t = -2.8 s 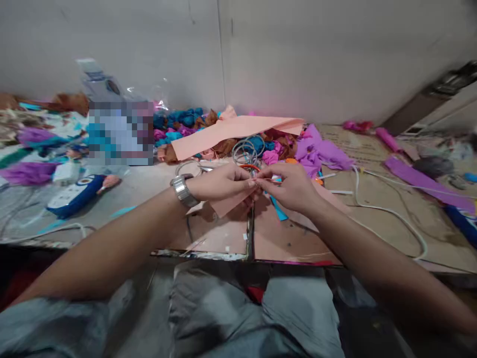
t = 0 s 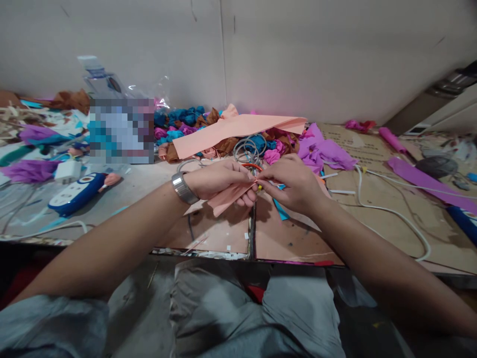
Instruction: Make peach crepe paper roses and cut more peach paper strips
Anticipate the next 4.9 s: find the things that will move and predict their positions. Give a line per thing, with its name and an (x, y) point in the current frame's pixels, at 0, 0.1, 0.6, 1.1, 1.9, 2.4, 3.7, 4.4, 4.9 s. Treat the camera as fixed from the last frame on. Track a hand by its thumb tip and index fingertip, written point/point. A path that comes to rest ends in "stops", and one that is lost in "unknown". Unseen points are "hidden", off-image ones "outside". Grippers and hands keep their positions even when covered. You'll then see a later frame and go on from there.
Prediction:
peach crepe paper strip: (231, 196) (231, 196) (240, 191) (243, 196) (254, 180) (258, 169) (237, 199) (229, 199) (229, 198)
left hand: (260, 180)/(256, 192) (261, 180)/(258, 193) (258, 192)/(258, 201) (264, 192)/(258, 206) (260, 180)/(256, 182) (251, 164)/(247, 170) (263, 190)/(258, 202) (264, 188)/(259, 196) (264, 185)/(257, 197)
right hand: (259, 183)/(257, 182) (259, 183)/(257, 181) (269, 177)/(268, 180) (270, 178)/(269, 182) (265, 178)/(263, 182) (283, 165)/(282, 169) (263, 184)/(258, 185) stops

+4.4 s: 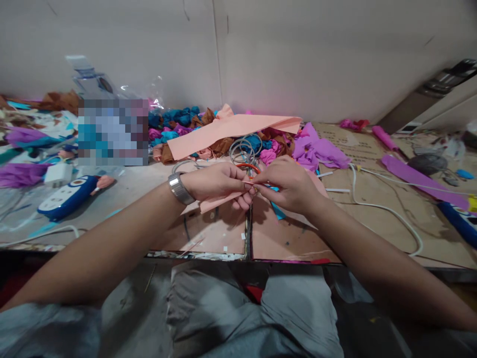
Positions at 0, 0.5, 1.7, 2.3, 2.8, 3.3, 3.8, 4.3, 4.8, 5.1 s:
peach crepe paper strip: (225, 200) (225, 199) (231, 198) (250, 184) (253, 178) (253, 178) (252, 178) (253, 180) (246, 182) (251, 175)
left hand: (260, 188)/(255, 197) (259, 185)/(253, 198) (254, 186)/(246, 195) (258, 186)/(246, 194) (259, 182)/(251, 189) (255, 181)/(251, 185) (259, 179)/(250, 187) (259, 184)/(251, 193) (258, 181)/(248, 193) (257, 176)/(246, 187)
right hand: (256, 186)/(254, 188) (256, 187)/(254, 189) (256, 185)/(254, 186) (255, 184)/(257, 188) (256, 179)/(257, 186) (258, 179)/(259, 182) (256, 176)/(259, 180) (256, 178)/(258, 182) (260, 177)/(257, 175) (296, 160)/(297, 161)

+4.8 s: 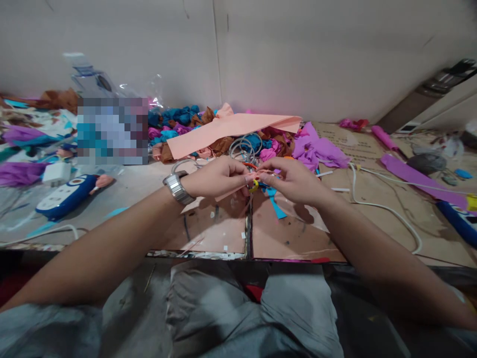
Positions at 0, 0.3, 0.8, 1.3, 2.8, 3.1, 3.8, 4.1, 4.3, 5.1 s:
peach crepe paper strip: (246, 181) (251, 174) (249, 174) (250, 175) (239, 197) (238, 199) (233, 200) stops
wide peach crepe paper scrap: (314, 185) (314, 185) (311, 183) (299, 153) (314, 161) stops
left hand: (258, 180)/(249, 192) (257, 175)/(246, 187) (256, 176)/(244, 186) (254, 177)/(244, 187) (261, 190)/(252, 200) (263, 192)/(253, 201) (264, 193)/(256, 199) (262, 194)/(257, 198) (258, 192)/(256, 197) (261, 190)/(254, 199)
right hand: (260, 176)/(258, 174) (297, 159)/(298, 161) (312, 175)/(304, 167) (302, 149)/(297, 144) (258, 189)/(257, 188) stops

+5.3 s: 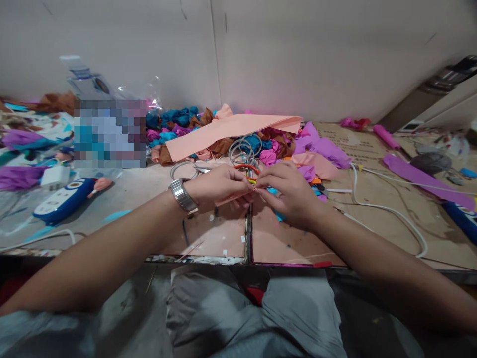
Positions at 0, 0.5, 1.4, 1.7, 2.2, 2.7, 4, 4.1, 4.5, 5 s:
peach crepe paper strip: (234, 197) (252, 189) (257, 184) (257, 183) (257, 182) (256, 184) (247, 192) stops
left hand: (259, 189)/(254, 198) (258, 191)/(251, 200) (258, 187)/(253, 188) (258, 186)/(256, 191) (259, 188)/(257, 193) (261, 185)/(254, 196) (267, 188)/(256, 200) (267, 187)/(256, 199) (264, 186)/(257, 196) (262, 182)/(257, 195)
right hand: (259, 190)/(256, 191) (259, 188)/(259, 191) (261, 183)/(261, 188) (261, 181)/(261, 184) (262, 182)/(261, 186) (262, 180)/(262, 181) (259, 187)/(259, 186) stops

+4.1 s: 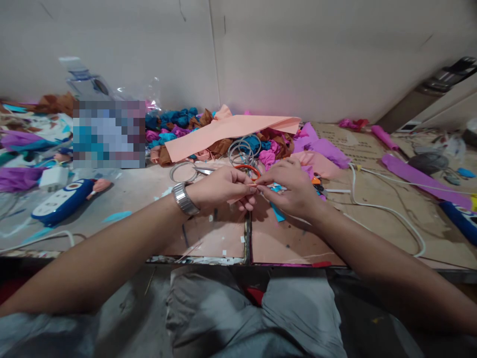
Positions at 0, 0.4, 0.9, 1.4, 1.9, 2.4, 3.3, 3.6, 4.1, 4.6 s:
peach crepe paper strip: (246, 192) (244, 193) (243, 191) (243, 189) (244, 189) (255, 184) (256, 181) stops
left hand: (266, 188)/(255, 199) (263, 187)/(256, 197) (261, 183)/(256, 195) (258, 184)/(255, 195) (259, 185)/(256, 194) (255, 187)/(250, 194) (258, 186)/(254, 190) (258, 189)/(256, 192) (253, 187)/(260, 187) (255, 179)/(263, 183)
right hand: (258, 187)/(258, 187) (259, 187)/(258, 188) (259, 188)/(257, 189) (258, 188)/(257, 188) (257, 189)/(257, 189) (259, 186)/(260, 186) (261, 182)/(261, 187) (261, 183)/(263, 189) (264, 181)/(266, 184) (268, 178)/(270, 183)

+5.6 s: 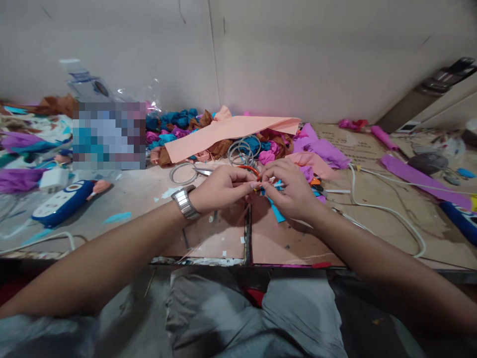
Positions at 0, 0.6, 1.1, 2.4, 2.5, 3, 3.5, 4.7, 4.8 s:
left hand: (264, 186)/(257, 198) (266, 187)/(258, 199) (267, 188)/(258, 199) (261, 191)/(256, 198) (258, 194)/(256, 198) (261, 185)/(256, 198) (263, 185)/(256, 195) (260, 185)/(256, 188) (259, 184)/(255, 187)

